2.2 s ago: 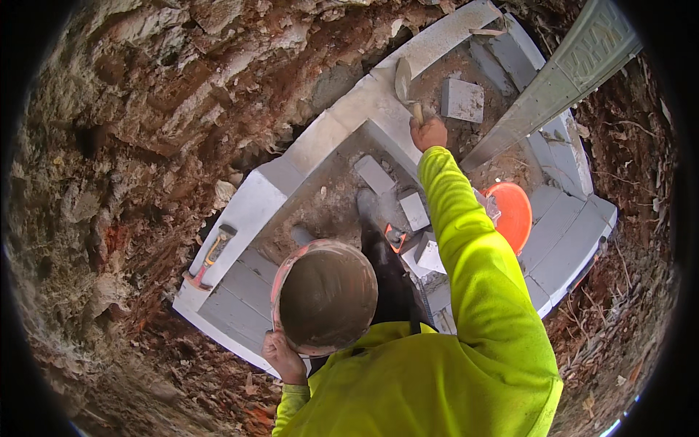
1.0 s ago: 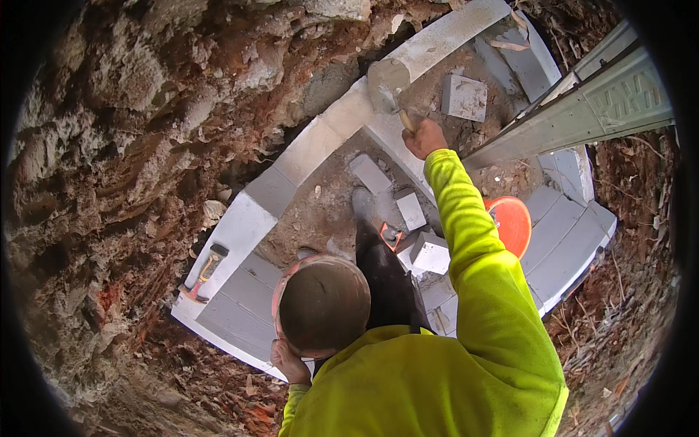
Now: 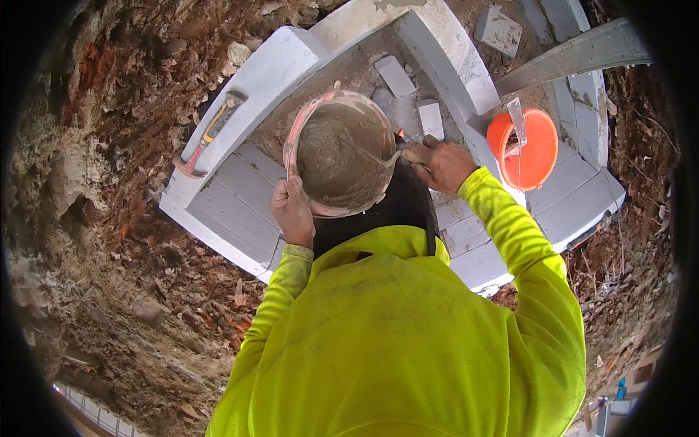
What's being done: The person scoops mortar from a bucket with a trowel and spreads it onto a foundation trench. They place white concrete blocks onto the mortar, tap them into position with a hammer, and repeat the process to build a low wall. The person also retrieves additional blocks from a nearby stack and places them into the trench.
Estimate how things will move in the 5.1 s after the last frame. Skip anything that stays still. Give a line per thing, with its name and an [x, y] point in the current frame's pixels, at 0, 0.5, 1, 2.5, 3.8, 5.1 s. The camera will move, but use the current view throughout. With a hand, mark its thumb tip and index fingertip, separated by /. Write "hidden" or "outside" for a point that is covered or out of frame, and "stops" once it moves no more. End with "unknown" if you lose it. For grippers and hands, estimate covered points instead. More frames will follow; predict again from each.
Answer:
pink mortar bucket: [341, 153] [349, 151] [317, 174] [324, 178] [339, 160] [314, 185]
wooden-handled trowel: [384, 161] [368, 183] [358, 52] [387, 45] [372, 166] [355, 67]
left hand: [291, 177]/[300, 194] [289, 168]/[297, 184] [273, 202]/[284, 209] [279, 211]/[291, 222] [294, 178]/[300, 197] [263, 216]/[276, 224]
right hand: [422, 169]/[415, 150] [405, 196]/[394, 179] [388, 79]/[379, 55] [415, 80]/[404, 57] [402, 173]/[399, 161] [384, 88]/[388, 76]

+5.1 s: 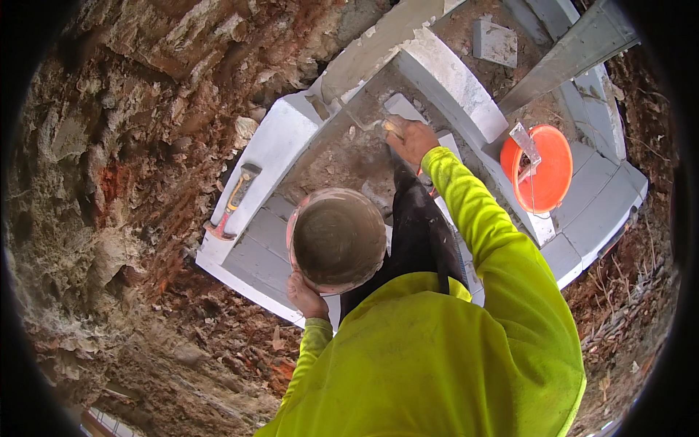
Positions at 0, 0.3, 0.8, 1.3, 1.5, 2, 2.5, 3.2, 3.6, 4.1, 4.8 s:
pink mortar bucket: [336, 240] [340, 240] [327, 250] [322, 249] [328, 243] [330, 246] [326, 242] [350, 293] [360, 307] [378, 204] [368, 199]
wooden-handled trowel: [358, 121] [353, 153] [334, 137] [336, 124] [348, 110] [331, 109] [362, 173] [406, 229] [379, 291] [468, 133] [460, 23]
left hand: [292, 272]/[304, 279] [293, 274]/[306, 279] [284, 279]/[296, 287] [282, 279]/[292, 282] [286, 275]/[296, 276] [287, 279]/[300, 284] [288, 268]/[295, 279] [289, 290]/[287, 299] [301, 301]/[295, 304] [319, 213]/[323, 238] [323, 224]/[329, 243]
right hand: [389, 138]/[392, 124] [388, 171]/[392, 152] [351, 193]/[352, 162] [353, 177]/[350, 146] [356, 163]/[356, 137] [347, 157]/[343, 129] [379, 236]/[374, 202] [436, 283]/[437, 253] [405, 326]/[406, 302] [463, 205]/[452, 172] [477, 50]/[479, 43]

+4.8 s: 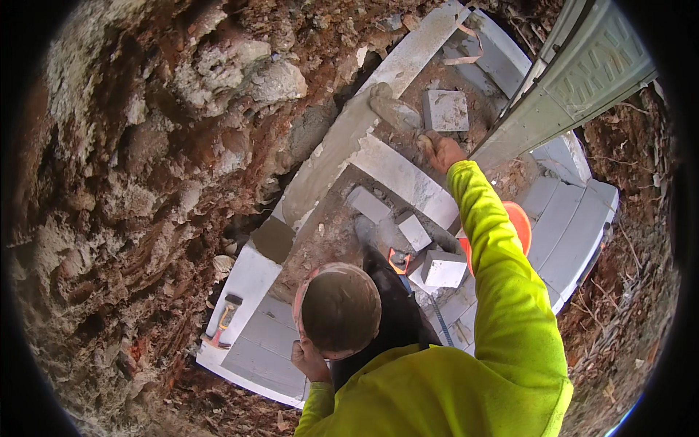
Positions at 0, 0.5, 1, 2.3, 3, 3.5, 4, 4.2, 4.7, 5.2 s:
pink mortar bucket: [337, 310] [342, 304] [337, 313] [325, 334] [325, 343] [327, 343] [325, 345] [316, 350] [309, 371] [462, 352]
wooden-handled trowel: [403, 117] [401, 107] [429, 95] [309, 211] [348, 239] [327, 209] [361, 241] [336, 331] [341, 367] [467, 363]
left hand: [302, 337]/[310, 352] [306, 335]/[314, 346] [301, 343]/[309, 354] [297, 362]/[306, 372] [298, 369]/[307, 378] [304, 371]/[314, 380] [304, 373]/[313, 382] [296, 376]/[301, 384] [272, 394]/[267, 377] [417, 365]/[416, 360]
right hand: [423, 143]/[425, 132] [422, 113]/[428, 120] [433, 111]/[442, 117] [328, 231]/[336, 217] [357, 258]/[367, 248] [342, 233]/[351, 223] [381, 263]/[390, 253] [373, 340]/[375, 325] [367, 392]/[372, 364] [450, 374]/[454, 359]

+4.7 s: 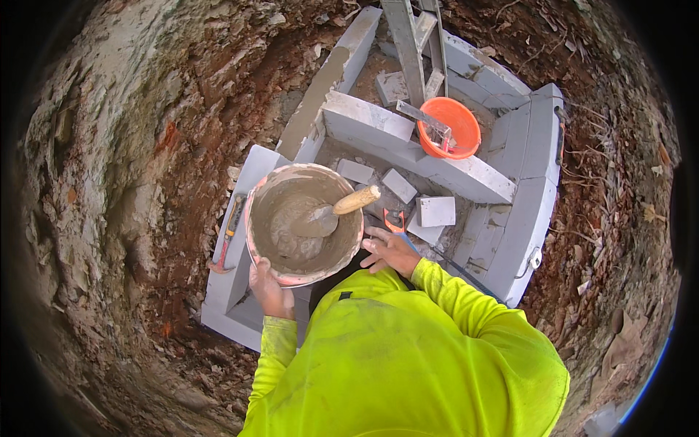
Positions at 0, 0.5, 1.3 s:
pink mortar bucket: [304, 224] [455, 205] [504, 180]
wooden-handled trowel: [333, 213] [468, 220] [503, 190]
left hand: [268, 260]/[264, 244] [405, 200]/[405, 201] [337, 218]/[336, 218]
right hand: [366, 239]/[368, 227] [462, 250]/[460, 237] [512, 203]/[524, 209]

